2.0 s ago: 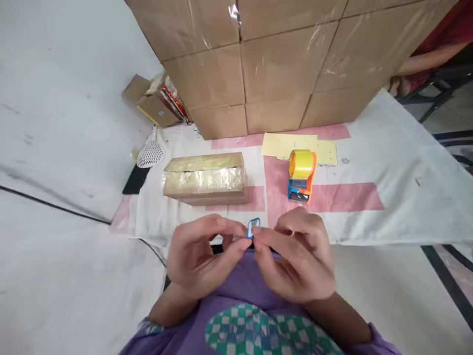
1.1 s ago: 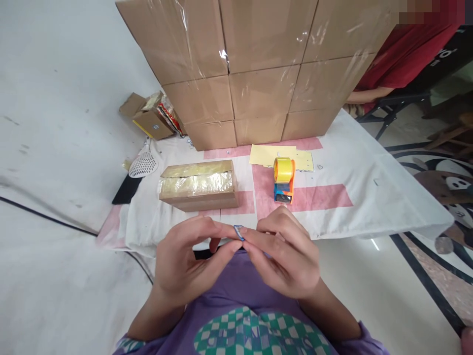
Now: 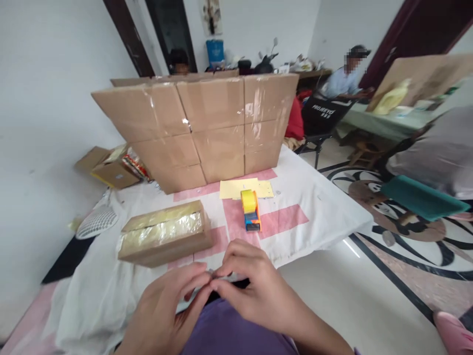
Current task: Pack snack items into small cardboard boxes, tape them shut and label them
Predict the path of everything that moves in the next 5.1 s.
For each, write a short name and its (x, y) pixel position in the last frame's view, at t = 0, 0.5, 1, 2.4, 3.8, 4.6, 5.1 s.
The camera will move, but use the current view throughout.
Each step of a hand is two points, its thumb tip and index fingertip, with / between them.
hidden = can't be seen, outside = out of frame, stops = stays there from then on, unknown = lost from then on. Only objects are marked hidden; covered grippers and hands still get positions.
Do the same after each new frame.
small blue and white sticker label: (212, 275) hidden hidden (175, 303) (165, 318) (167, 331) (171, 326)
right hand: (214, 281)/(214, 286) (213, 289)/(211, 299) (210, 292)/(206, 303) (187, 310)/(172, 308) (170, 323)/(165, 333) (174, 329)/(171, 339) (176, 332)/(174, 344)

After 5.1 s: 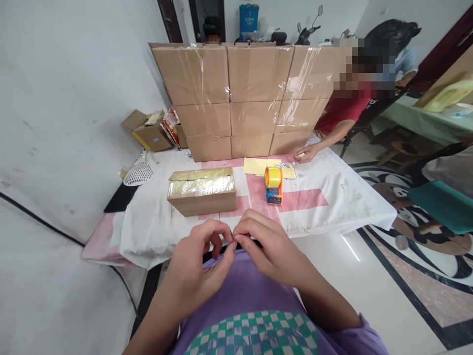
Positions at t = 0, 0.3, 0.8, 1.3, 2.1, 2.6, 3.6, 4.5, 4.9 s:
small blue and white sticker label: (233, 233) (234, 233) (236, 232) (242, 231) (249, 222) (253, 224) (266, 210) (251, 204) (250, 206)
small sticker backing paper: hidden hidden hidden hidden hidden (245, 221) (244, 190) (254, 163) (254, 165)
left hand: (228, 245)/(228, 235) (229, 242)/(227, 230) (234, 230)/(220, 222) (239, 230)/(229, 218) (245, 219)/(229, 216) (247, 220)/(230, 219) (243, 187)/(232, 188) (256, 165)/(254, 163) (270, 173)/(267, 179)
right hand: (239, 237)/(235, 245) (240, 237)/(236, 245) (243, 232)/(247, 244) (246, 234)/(251, 243) (257, 226)/(260, 236) (259, 228)/(262, 236) (269, 212)/(270, 220) (255, 209)/(257, 211) (263, 206)/(262, 207)

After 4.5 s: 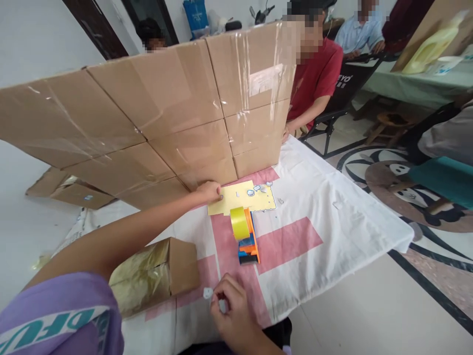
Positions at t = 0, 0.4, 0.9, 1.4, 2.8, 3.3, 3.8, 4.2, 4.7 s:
small taped cardboard box: (154, 274) (154, 274) (154, 274) (154, 274) hidden hidden (147, 265) stops
small blue and white sticker label: (208, 293) (203, 303) (197, 317) (189, 334) (186, 268) (187, 265) (185, 265) (185, 262) (184, 257)
left hand: (223, 199)/(220, 197) (218, 249)/(222, 250) outside/(196, 344) (171, 341)/(180, 312) unknown
right hand: (214, 300)/(216, 308) (220, 304)/(218, 310) outside (199, 346)/(190, 349) (187, 268)/(186, 268) (189, 271)/(185, 275) (185, 272)/(178, 269) (183, 280)/(176, 268) (188, 285)/(175, 274)

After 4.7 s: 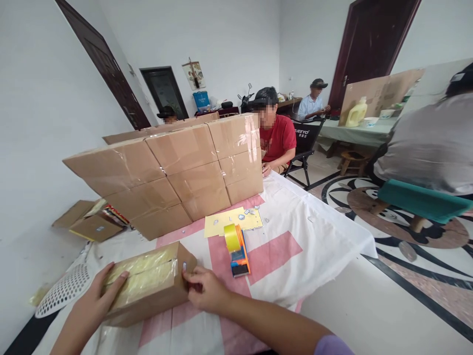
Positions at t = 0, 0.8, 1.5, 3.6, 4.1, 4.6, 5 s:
small taped cardboard box: (148, 283) (145, 278) (282, 194) hidden hidden hidden hidden
small cardboard box with torn flaps: (89, 222) (89, 222) hidden hidden (20, 266) (128, 272) (123, 272)
left hand: (123, 272)/(118, 263) (122, 271)/(113, 263) (271, 178)/(267, 170) unknown
right hand: (186, 293)/(175, 282) (176, 317)/(190, 244) (287, 221)/(309, 198) unknown

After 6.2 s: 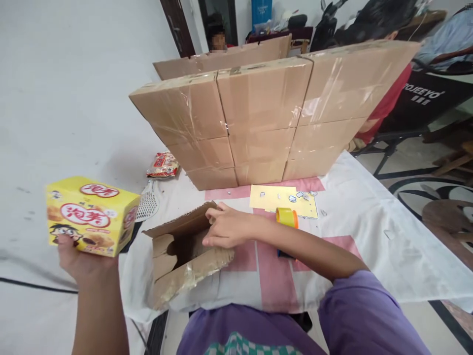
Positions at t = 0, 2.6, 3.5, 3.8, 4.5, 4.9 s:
small cardboard box with torn flaps: (188, 254) (225, 235) (229, 234) (230, 233) (224, 241) (224, 241)
orange and blue tape dispenser: (287, 225) (287, 225) (287, 225) (287, 236) (288, 243) (289, 242)
yellow snack box: (92, 216) (232, 240) hidden hidden hidden hidden
left hand: (82, 229)/(88, 198) (190, 251)/(195, 230) (224, 244)/(226, 224) (222, 242)/(226, 226) (258, 277)/(257, 265) (288, 267)/(277, 245)
right hand: (204, 247)/(216, 245) (266, 246)/(255, 221) (263, 222)/(259, 207) (296, 218)/(297, 218) (297, 236)/(287, 235) (315, 239)/(299, 232)

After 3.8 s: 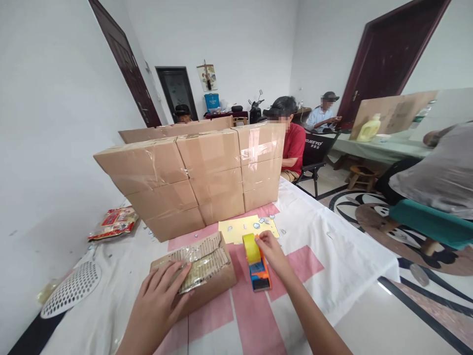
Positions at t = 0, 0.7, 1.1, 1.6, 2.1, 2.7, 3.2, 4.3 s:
small cardboard box with torn flaps: (195, 273) (187, 282) stops
orange and blue tape dispenser: (256, 261) (258, 268) (259, 267) (259, 268) (266, 256) (265, 261) (269, 281) (265, 240)
left hand: (187, 288)/(191, 266) (228, 311)/(227, 298) (258, 290)/(248, 274) (261, 282)/(260, 285) (268, 309)/(265, 319) (268, 319)/(262, 321) (240, 308)/(229, 272) (258, 296)/(256, 308)
right hand: (256, 237)/(258, 238) (258, 252)/(253, 257) (273, 250)/(263, 251) (269, 253)/(265, 269) (279, 243)/(270, 254) (273, 247)/(266, 257) (280, 261)/(272, 274) (270, 228)/(260, 233)

